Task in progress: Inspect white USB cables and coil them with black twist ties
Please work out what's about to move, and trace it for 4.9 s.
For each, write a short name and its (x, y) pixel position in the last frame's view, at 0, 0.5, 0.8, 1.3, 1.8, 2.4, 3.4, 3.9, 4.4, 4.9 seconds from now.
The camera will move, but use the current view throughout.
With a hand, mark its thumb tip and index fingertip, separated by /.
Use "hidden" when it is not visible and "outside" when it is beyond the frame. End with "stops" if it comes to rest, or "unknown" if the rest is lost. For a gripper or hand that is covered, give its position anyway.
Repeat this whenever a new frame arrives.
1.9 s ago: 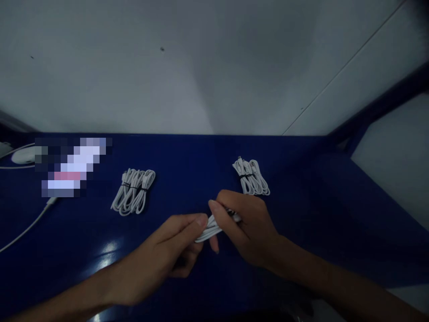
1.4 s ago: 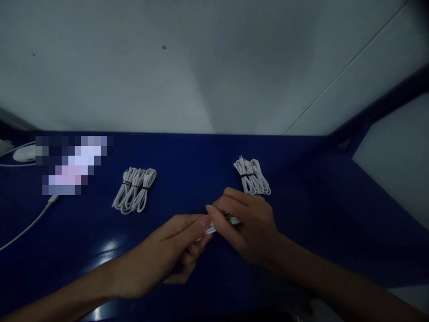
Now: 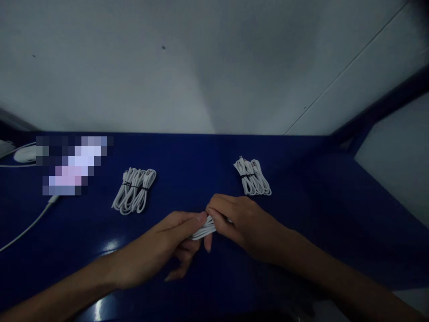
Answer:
coiled white USB cable: (206, 228) (208, 227) (208, 238) (211, 237) (211, 243) hidden (212, 244) (218, 251) (215, 240) (212, 232)
left hand: (208, 209)/(205, 250) (208, 219)/(195, 249) (217, 221)/(214, 259) (220, 226)/(194, 256) (216, 225)/(217, 262) (217, 230)/(213, 262) (221, 226)/(207, 264) (227, 244)/(218, 273) (224, 248)/(217, 270) (221, 241)/(205, 272)
right hand: (209, 214)/(215, 230) (204, 216)/(215, 229) (208, 211)/(221, 232) (212, 219)/(219, 230) (214, 213)/(226, 232) (213, 209)/(223, 229) (213, 209)/(226, 232) (214, 229)/(223, 240) (214, 217)/(230, 238) (208, 209)/(226, 231)

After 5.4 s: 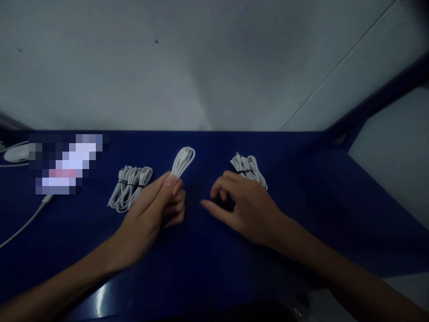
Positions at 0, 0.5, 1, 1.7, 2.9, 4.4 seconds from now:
coiled white USB cable: (176, 174) (177, 176) (183, 179) (200, 200) (200, 206) (199, 199)
black twist tie: hidden hidden (210, 198) (198, 208) hidden (196, 206)
left hand: (181, 178)/(175, 201) (183, 177)/(178, 201) (188, 182)/(181, 206) (197, 200)/(190, 232) (196, 203)/(178, 242) (194, 197)/(204, 202)
right hand: (205, 202)/(215, 200) (210, 198)/(215, 204) (215, 191)/(214, 199) (205, 203)/(215, 206) (191, 229)/(199, 211) (198, 207)/(200, 222)

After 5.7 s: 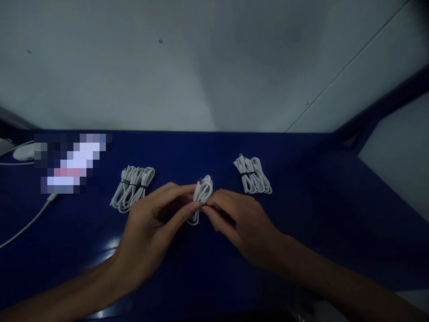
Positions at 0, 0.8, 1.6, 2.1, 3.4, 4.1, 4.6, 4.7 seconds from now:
coiled white USB cable: (200, 201) (196, 212) (205, 210) (201, 211) (201, 212) (207, 212) (197, 211) (197, 211)
left hand: (200, 205)/(208, 187) (206, 206)/(206, 187) (202, 216)/(216, 199) (202, 199)/(206, 178) (202, 203)/(199, 180) (203, 220)/(215, 205) (202, 203)/(214, 202) (202, 202)/(213, 198)
right hand: (205, 210)/(202, 219) (211, 208)/(208, 223) (210, 204)/(222, 224) (209, 212)/(213, 229) (206, 209)/(212, 227) (207, 202)/(219, 222) (203, 211)/(212, 230) (203, 211)/(209, 228)

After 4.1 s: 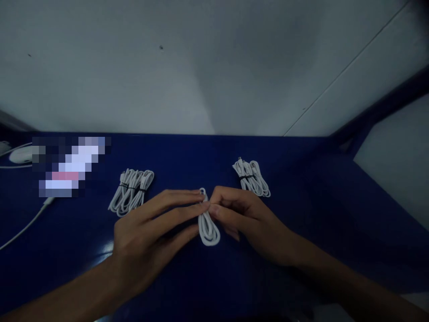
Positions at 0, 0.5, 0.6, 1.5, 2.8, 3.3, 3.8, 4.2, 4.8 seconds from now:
coiled white USB cable: (206, 217) (197, 216) (197, 215) (196, 198) (204, 212) (204, 214) (200, 196) (196, 201) (205, 201)
black twist tie: (207, 210) (199, 214) (199, 213) (200, 200) (205, 216) (205, 218) (201, 196) (200, 206) (207, 203)
left hand: (202, 225)/(214, 211) (202, 207)/(213, 206) (202, 207)/(213, 203) (199, 204)/(196, 192) (207, 219)/(216, 189) (206, 214)/(206, 175) (196, 198)/(193, 179) (200, 202)/(199, 171) (198, 200)/(196, 180)
right hand: (207, 208)/(219, 227) (202, 216)/(211, 235) (203, 216)/(209, 233) (210, 207)/(202, 202) (204, 225)/(206, 201) (201, 229)/(201, 214) (201, 203)/(206, 201) (201, 207)/(195, 217) (201, 212)/(201, 214)

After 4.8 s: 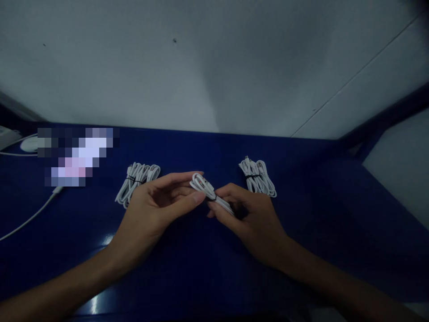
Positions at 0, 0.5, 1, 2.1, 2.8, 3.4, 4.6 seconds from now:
coiled white USB cable: (212, 196) (207, 206) (206, 207) (207, 209) (207, 208) (208, 211) (207, 215)
black twist tie: (214, 199) (207, 207) (207, 208) (206, 210) (206, 209) (208, 210) (205, 213)
left hand: (206, 195)/(204, 175) (200, 187)/(203, 165) (207, 195)/(207, 174) (212, 199)/(212, 180) (208, 195)/(213, 178) (197, 188)/(207, 181) (207, 192)/(212, 179)
right hand: (207, 207)/(207, 209) (202, 212)/(205, 223) (199, 220)/(209, 215) (201, 217)/(207, 225) (204, 212)/(203, 225) (205, 209)/(194, 222) (202, 210)/(193, 227)

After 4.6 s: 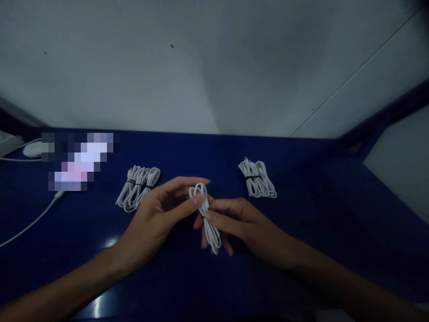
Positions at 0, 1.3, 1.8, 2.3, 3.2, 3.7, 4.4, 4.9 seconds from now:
coiled white USB cable: (206, 217) (209, 204) (211, 212) (211, 221) (206, 216) (204, 224) (215, 231) (219, 235)
black twist tie: (205, 216) (209, 203) (211, 213) (212, 224) (207, 220) (204, 226) (216, 236) (218, 236)
left hand: (206, 195)/(211, 182) (204, 191)/(201, 173) (206, 199)/(204, 181) (206, 202)/(212, 184) (210, 207)/(210, 189) (208, 202)/(215, 188) (203, 195)/(220, 196) (209, 201)/(221, 201)

